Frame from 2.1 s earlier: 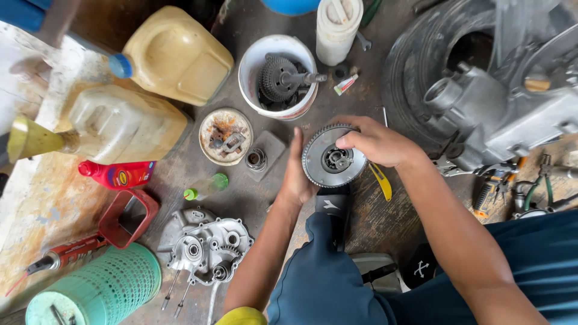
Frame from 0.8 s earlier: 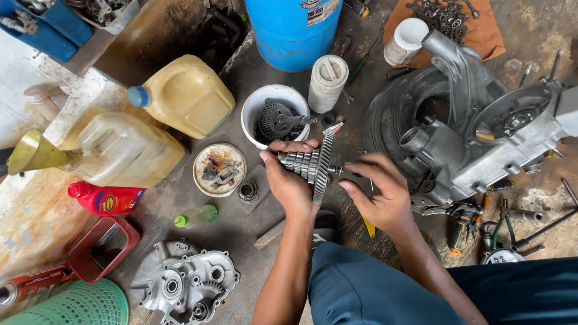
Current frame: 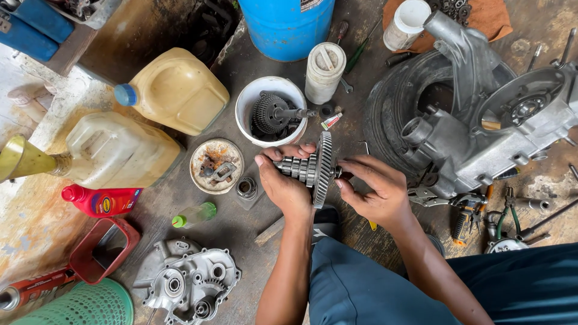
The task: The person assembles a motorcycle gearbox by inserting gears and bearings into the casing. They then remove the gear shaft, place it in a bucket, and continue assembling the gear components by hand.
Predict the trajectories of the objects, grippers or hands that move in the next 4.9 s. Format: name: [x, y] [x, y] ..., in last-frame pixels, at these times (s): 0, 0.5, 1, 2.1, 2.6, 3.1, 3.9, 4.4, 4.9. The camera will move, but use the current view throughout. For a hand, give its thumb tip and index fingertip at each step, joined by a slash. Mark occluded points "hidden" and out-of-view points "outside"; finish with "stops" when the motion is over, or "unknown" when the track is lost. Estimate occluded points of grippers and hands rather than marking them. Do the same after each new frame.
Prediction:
left hand: [256, 158]/[278, 156] [257, 161]/[281, 162] [257, 160]/[279, 161] [258, 162]/[280, 165] [258, 163]/[279, 165] [257, 161]/[277, 164] [257, 164]/[278, 166] [258, 164]/[278, 168] [261, 162]/[283, 164]

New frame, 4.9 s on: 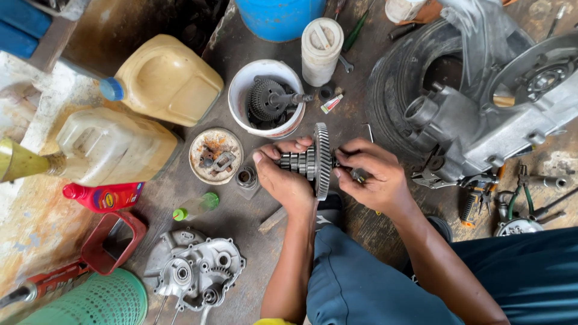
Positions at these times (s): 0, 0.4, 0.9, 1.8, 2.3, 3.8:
steel gear cluster shaft with large helical gear: [315, 162] [312, 163] [308, 163] [283, 168] [261, 169] [272, 167]
left hand: [255, 155]/[277, 157] [254, 157]/[275, 158] [252, 156]/[271, 158] [243, 160]/[251, 162] [227, 170]/[234, 171] [227, 169]/[243, 169]
right hand: [334, 167]/[336, 163] [333, 169]/[336, 158] [331, 168]/[332, 158] [315, 176]/[316, 153] [305, 165]/[303, 157] [300, 166]/[299, 157]

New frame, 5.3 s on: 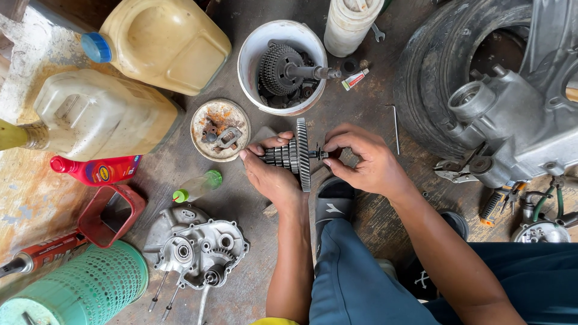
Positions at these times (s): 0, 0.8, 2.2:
small dark shaft nut: [324, 154] [325, 154] [312, 155]
right hand: [327, 159]/[327, 151] [328, 160]/[329, 149] [355, 153]/[355, 151]

